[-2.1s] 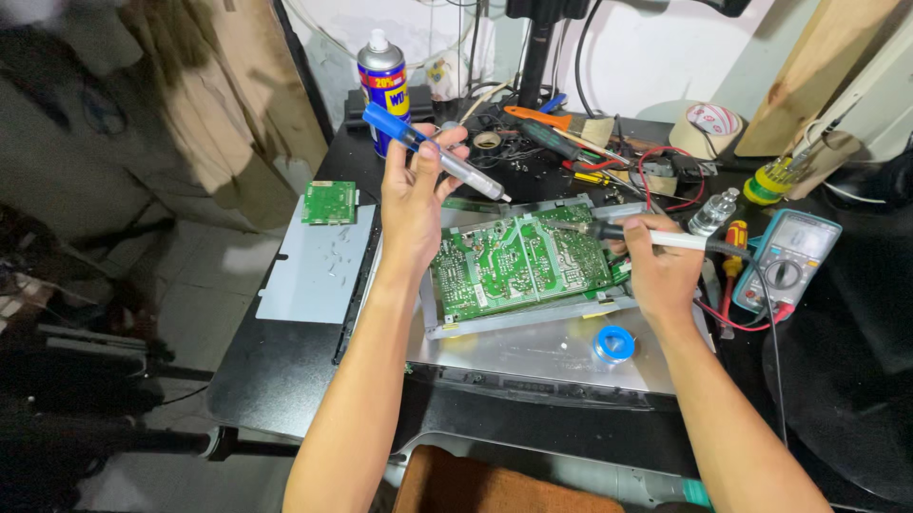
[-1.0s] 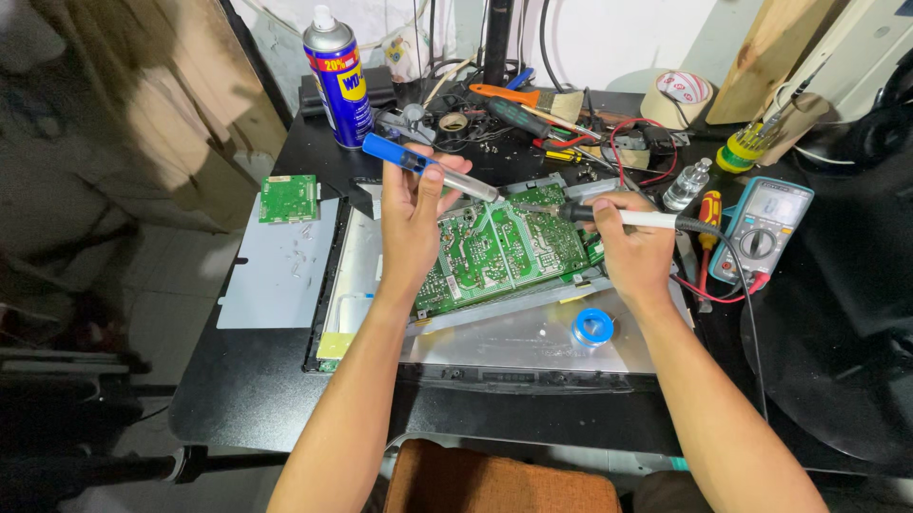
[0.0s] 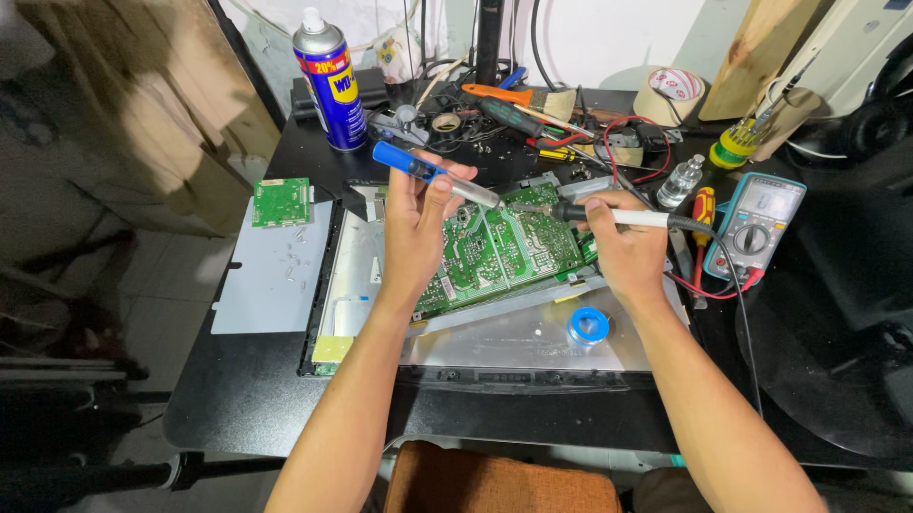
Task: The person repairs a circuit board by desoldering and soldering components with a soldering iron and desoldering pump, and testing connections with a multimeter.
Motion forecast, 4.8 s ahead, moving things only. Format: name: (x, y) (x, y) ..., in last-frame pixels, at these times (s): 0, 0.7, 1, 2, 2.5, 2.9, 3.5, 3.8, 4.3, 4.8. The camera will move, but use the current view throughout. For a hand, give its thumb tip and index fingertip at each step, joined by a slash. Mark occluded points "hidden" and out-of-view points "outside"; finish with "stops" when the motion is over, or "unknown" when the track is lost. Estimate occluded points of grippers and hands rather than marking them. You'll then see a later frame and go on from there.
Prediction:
blue and silver desoldering pump: (438, 177) (433, 177) (437, 178) (293, 186) (255, 166) (316, 257) (303, 255) stops
white-handled soldering iron: (606, 215) (616, 204) (616, 202) (637, 191) (636, 186) (593, 213) (589, 215) (618, 206) (634, 200) (633, 192)
large green and yellow circuit board: (492, 251) (492, 251) (492, 251) (492, 251) (492, 251) (492, 251) (491, 246) (495, 237) (510, 230) (512, 227)
left hand: (443, 175)/(440, 161) (432, 172)/(432, 161) (438, 175)/(436, 163) (205, 178)/(294, 182) (268, 177)/(283, 183) (345, 223)/(332, 229) (450, 219)/(447, 210) (455, 208)/(450, 198) (484, 221)/(473, 207) (544, 192)/(548, 187)
right hand: (592, 205)/(585, 205) (603, 192)/(591, 197) (601, 191)/(590, 196) (627, 177)/(614, 169) (629, 180)/(621, 168) (560, 218)/(569, 180) (554, 234)/(563, 184) (573, 212)/(593, 170) (590, 204)/(619, 170) (588, 203)/(616, 171)

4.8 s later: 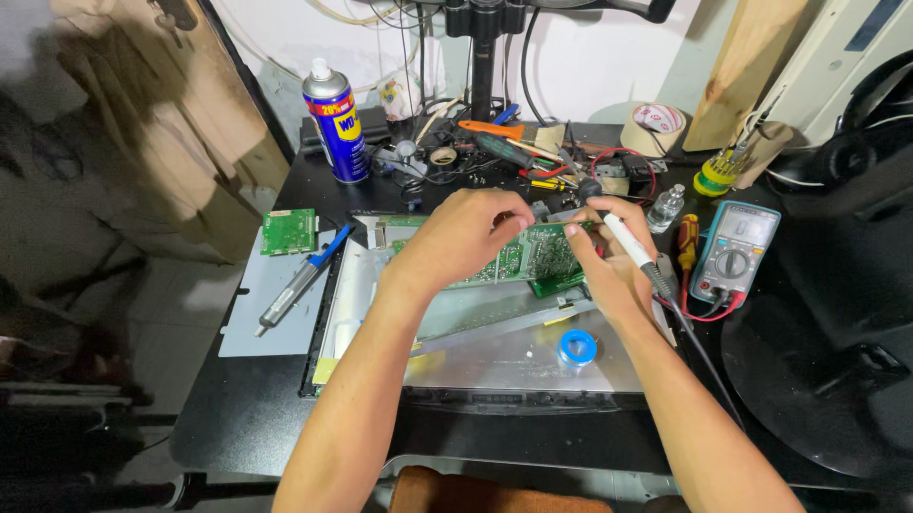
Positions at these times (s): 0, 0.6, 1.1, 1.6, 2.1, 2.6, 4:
white-handled soldering iron: (611, 221) (612, 222) (612, 224) (616, 218) (608, 218) (606, 217) (584, 237)
large green and yellow circuit board: (499, 254) (501, 255) (501, 258) (502, 263) (492, 262) (493, 267) (481, 271)
left hand: (525, 222)/(529, 217) (523, 227)/(518, 231) (524, 238)/(512, 246) (539, 261)/(530, 254) (536, 261)/(530, 224) (545, 282)/(503, 212) (524, 308)/(493, 217)
right hand: (570, 232)/(595, 202) (571, 235)/(596, 202) (570, 238)/(596, 206) (579, 245)/(599, 206) (574, 242)/(588, 211) (573, 242)/(587, 207) (582, 266)/(572, 224)

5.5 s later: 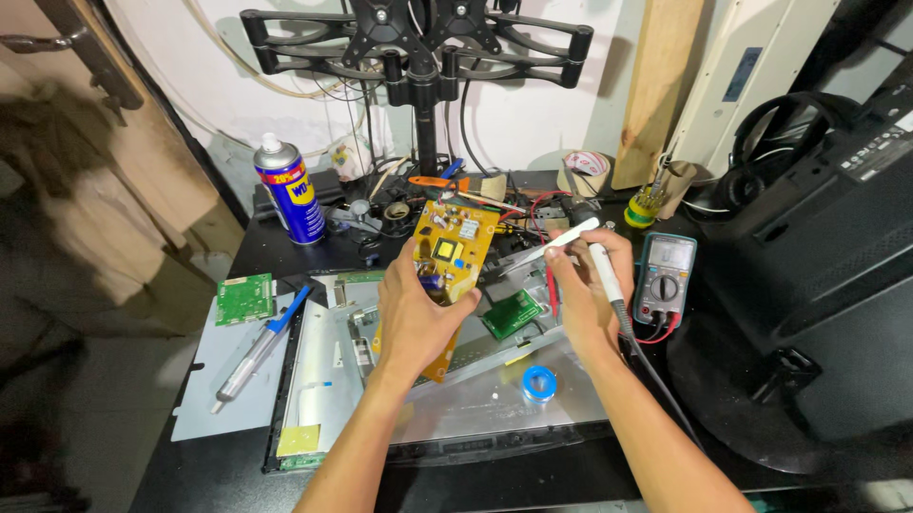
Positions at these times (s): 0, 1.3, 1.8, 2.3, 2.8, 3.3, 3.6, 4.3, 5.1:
white-handled soldering iron: (595, 249) (573, 272) (574, 266) (564, 271) stops
metal tweezers: (553, 244) (521, 259) stops
left hand: (475, 297)/(410, 237) (477, 285)/(403, 243) (471, 282)/(398, 240) (473, 283)/(402, 240) (477, 282)/(407, 241) (476, 284)/(422, 250) (476, 286)/(451, 262) (478, 288)/(459, 259) (472, 283)/(451, 254)
right hand: (553, 256)/(585, 236) (521, 268)/(566, 267) (519, 268)/(565, 259) (525, 265)/(553, 261) (528, 262)/(554, 259) (525, 273)/(555, 268) (524, 272)/(555, 268) (533, 264)/(554, 263) (535, 265)/(554, 261)

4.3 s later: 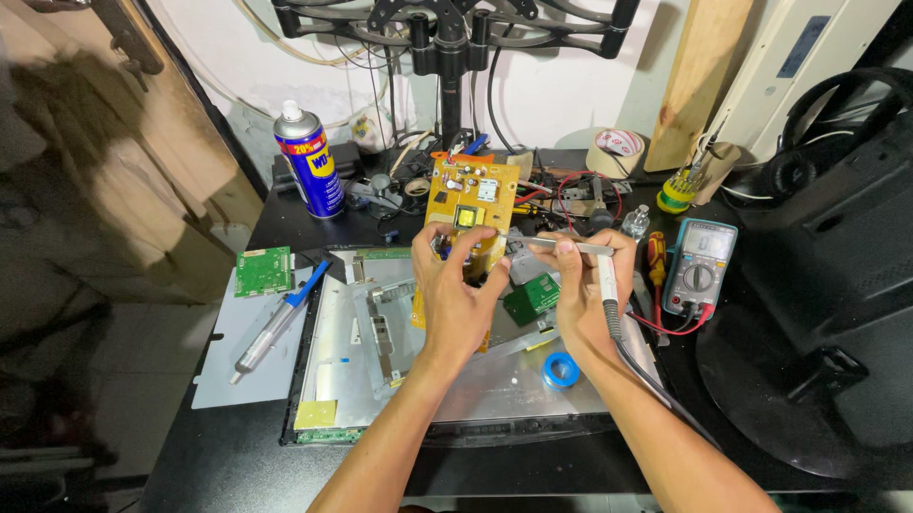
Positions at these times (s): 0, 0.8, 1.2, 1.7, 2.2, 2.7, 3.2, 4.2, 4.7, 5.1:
white-handled soldering iron: (605, 256) (607, 254) (639, 248) (623, 230) (562, 265) (631, 252) (600, 256) (600, 267) stops
large green and yellow circuit board: (464, 251) (456, 248) (432, 235) (461, 248) (479, 257) (478, 258) (487, 276) (489, 296) stops
metal tweezers: (558, 244) (553, 239) (573, 236) (592, 233) (574, 270) (554, 311) stops
left hand: (507, 266)/(488, 234) (500, 260)/(479, 229) (392, 227)/(408, 196) (405, 244)/(432, 210) (416, 254)/(450, 215) (421, 248)/(450, 222) (443, 254)/(471, 231) (461, 266)/(484, 255) stops
right hand: (567, 242)/(588, 242) (570, 244)/(590, 240) (603, 235)/(625, 235) (601, 217)/(609, 200) (542, 268)/(548, 244) (609, 249)/(633, 206) (591, 252)/(587, 238) (585, 254)/(583, 257) stops

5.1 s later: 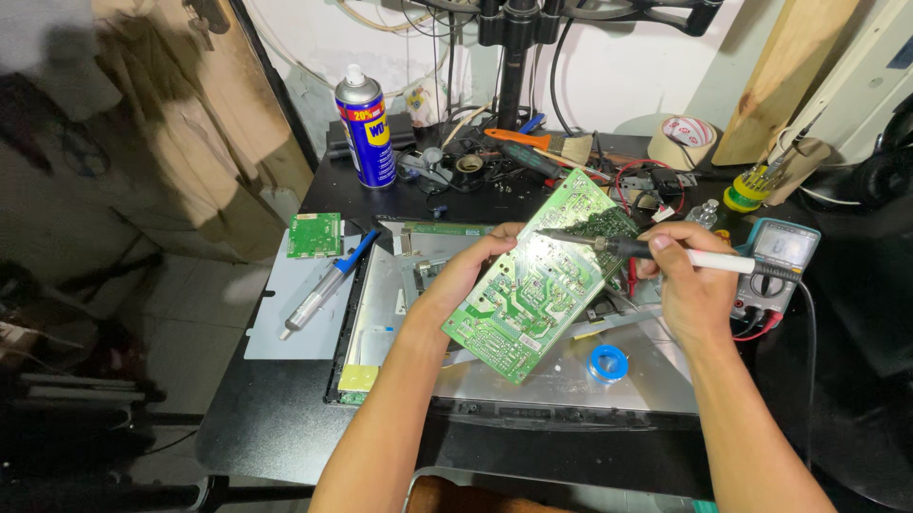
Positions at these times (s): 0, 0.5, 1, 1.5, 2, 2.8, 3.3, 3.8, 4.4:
white-handled soldering iron: (671, 254) (663, 258) (661, 256) (634, 266) (607, 253) (623, 251) (618, 253) (611, 252) (654, 249)
large green and yellow circuit board: (539, 275) (543, 272) (543, 260) (529, 231) (539, 224) (552, 208) (545, 209) (541, 212) (551, 256)
left hand: (512, 240)/(537, 232) (509, 238)/(537, 224) (504, 232)/(532, 215) (491, 220)/(504, 195) (501, 218)/(516, 199) (503, 226)/(521, 215) (505, 228)/(523, 220) (502, 227)/(524, 214) (505, 233)/(524, 228)
right hand: (657, 239)/(650, 242) (649, 240)/(639, 243) (649, 237)/(639, 239) (605, 263)/(616, 239) (533, 293)/(589, 240) (549, 296)/(607, 241) (546, 298)/(600, 245) (544, 300)/(595, 246) (695, 245)/(628, 208)

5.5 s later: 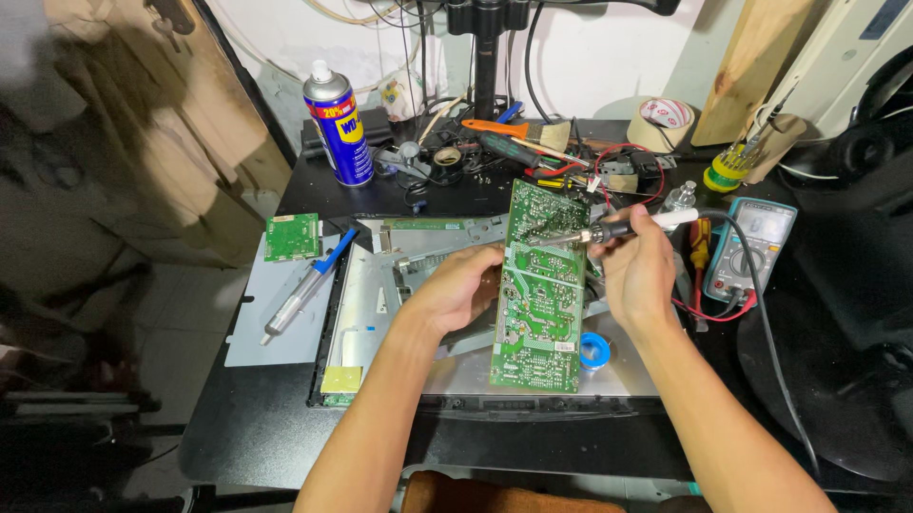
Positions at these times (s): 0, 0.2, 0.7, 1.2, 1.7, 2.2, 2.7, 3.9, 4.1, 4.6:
white-handled soldering iron: (642, 224) (638, 225) (634, 225) (636, 225) (660, 222) (619, 240) (569, 258) (580, 252) (579, 253) (607, 231)
large green and yellow circuit board: (541, 286) (541, 286) (541, 287) (543, 287) (539, 286) (535, 278) (533, 270) (516, 281) stops
left hand: (506, 254)/(524, 257) (505, 254)/(525, 257) (506, 256)/(527, 257) (505, 255)/(527, 252) (502, 250)/(519, 255) (493, 242)/(518, 239) (476, 232)/(492, 232) (519, 261)/(527, 265) (519, 264)/(527, 268) (521, 251)/(528, 241)
right hand: (644, 210)/(620, 222) (637, 210)/(612, 223) (630, 211)/(607, 225) (632, 210)/(607, 225) (658, 217)/(643, 199) (595, 232)/(600, 212) (524, 290)/(545, 236) (543, 265)/(566, 235) (541, 266)/(559, 237) (555, 254)/(587, 211)

